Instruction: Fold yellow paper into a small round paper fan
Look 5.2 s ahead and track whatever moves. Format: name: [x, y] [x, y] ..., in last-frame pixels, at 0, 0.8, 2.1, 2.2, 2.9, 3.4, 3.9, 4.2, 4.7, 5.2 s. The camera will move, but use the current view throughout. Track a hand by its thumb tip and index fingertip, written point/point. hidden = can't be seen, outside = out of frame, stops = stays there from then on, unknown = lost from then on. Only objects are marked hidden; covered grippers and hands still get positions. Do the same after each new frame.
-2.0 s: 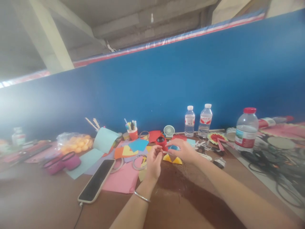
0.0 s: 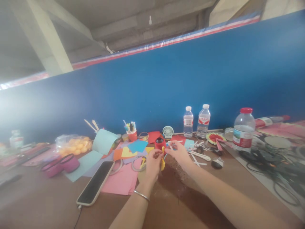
pleated yellow paper: [163, 159] [167, 169] [169, 163] stops

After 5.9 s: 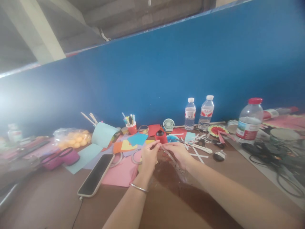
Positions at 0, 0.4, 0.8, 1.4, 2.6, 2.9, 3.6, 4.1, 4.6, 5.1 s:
pleated yellow paper: [169, 156] [169, 158] [170, 160] [169, 161] [169, 159] [170, 160] [169, 156] [167, 153] [167, 153] [161, 144]
white double-sided tape strip: [166, 151] [165, 150] [163, 148] [162, 148] [161, 147] [161, 148] [163, 147] [161, 146] [161, 147] [160, 143]
left hand: [160, 144]/[160, 141] [160, 145]/[159, 141] [160, 144]/[159, 143] [159, 144]/[158, 142] [158, 143]/[157, 142] [159, 143]/[157, 142] [161, 144]/[163, 147] [157, 142]/[159, 143] [157, 142]/[159, 144] [163, 145]/[162, 143]
right hand: [163, 146]/[161, 147] [161, 149]/[162, 149] [164, 148]/[164, 149] [164, 148]/[164, 150] [164, 149]/[163, 150] [164, 150]/[163, 151] [164, 147]/[163, 148] [166, 150]/[165, 151] stops

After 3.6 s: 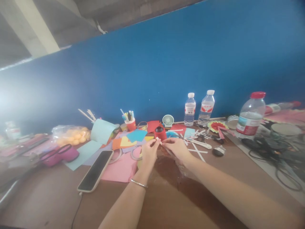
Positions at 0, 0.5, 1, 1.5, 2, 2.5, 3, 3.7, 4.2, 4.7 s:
pleated yellow paper: [168, 152] [166, 149] [166, 149] [160, 140] [155, 140] [155, 141] [156, 140] [156, 140] [154, 140] [153, 140]
left hand: [160, 141]/[162, 143] [156, 138]/[158, 139] [156, 139]/[158, 140] [161, 141]/[160, 140] [157, 140]/[158, 141] [157, 139]/[157, 141] [156, 139]/[157, 141] [156, 140]/[157, 141] [156, 140]/[156, 141] [152, 138]/[152, 140]

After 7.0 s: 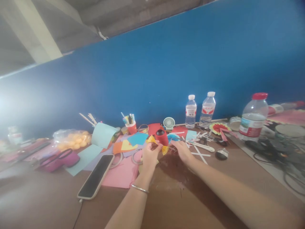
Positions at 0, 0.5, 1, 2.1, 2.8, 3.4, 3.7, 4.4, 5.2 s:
pleated yellow paper: [158, 144] [165, 145] [165, 144] [157, 142] [160, 144] [161, 146] [166, 155] [163, 146] [163, 147]
left hand: [161, 144]/[158, 143] [169, 152]/[168, 153] [168, 152]/[167, 153] [160, 143]/[158, 140] [161, 146]/[160, 144] [160, 147]/[160, 146] [161, 148]/[162, 147] stops
right hand: [170, 141]/[169, 149] [168, 141]/[166, 144] [169, 141]/[167, 143] [166, 145]/[164, 141] [165, 147]/[163, 145] stops

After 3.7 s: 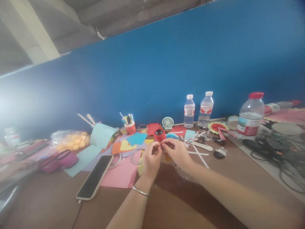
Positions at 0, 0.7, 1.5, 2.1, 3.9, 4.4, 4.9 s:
pleated yellow paper: [164, 155] [161, 146] [161, 147] [161, 147] hidden [149, 144] [149, 143]
white double-sided tape strip: [161, 144] [161, 143] hidden hidden [166, 143] [172, 138] [186, 139]
right hand: [164, 145]/[161, 144] [164, 143]/[162, 144] [165, 145]/[160, 145] [164, 146]/[161, 148] [171, 139]/[172, 142] [186, 135]/[185, 136] [193, 129]/[191, 131]

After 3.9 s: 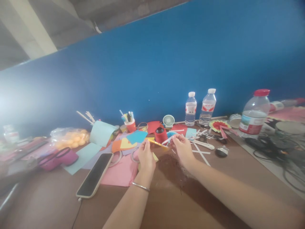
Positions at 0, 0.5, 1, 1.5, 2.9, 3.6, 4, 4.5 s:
pleated yellow paper: hidden [149, 142] [149, 142] [166, 155] [168, 152] [161, 144] stops
white double-sided tape strip: [167, 141] [173, 136] [187, 138] hidden hidden hidden hidden hidden
right hand: [172, 138]/[173, 140] [188, 134]/[187, 134] [195, 128]/[193, 130] [171, 140]/[166, 138] [166, 143]/[163, 140] stops

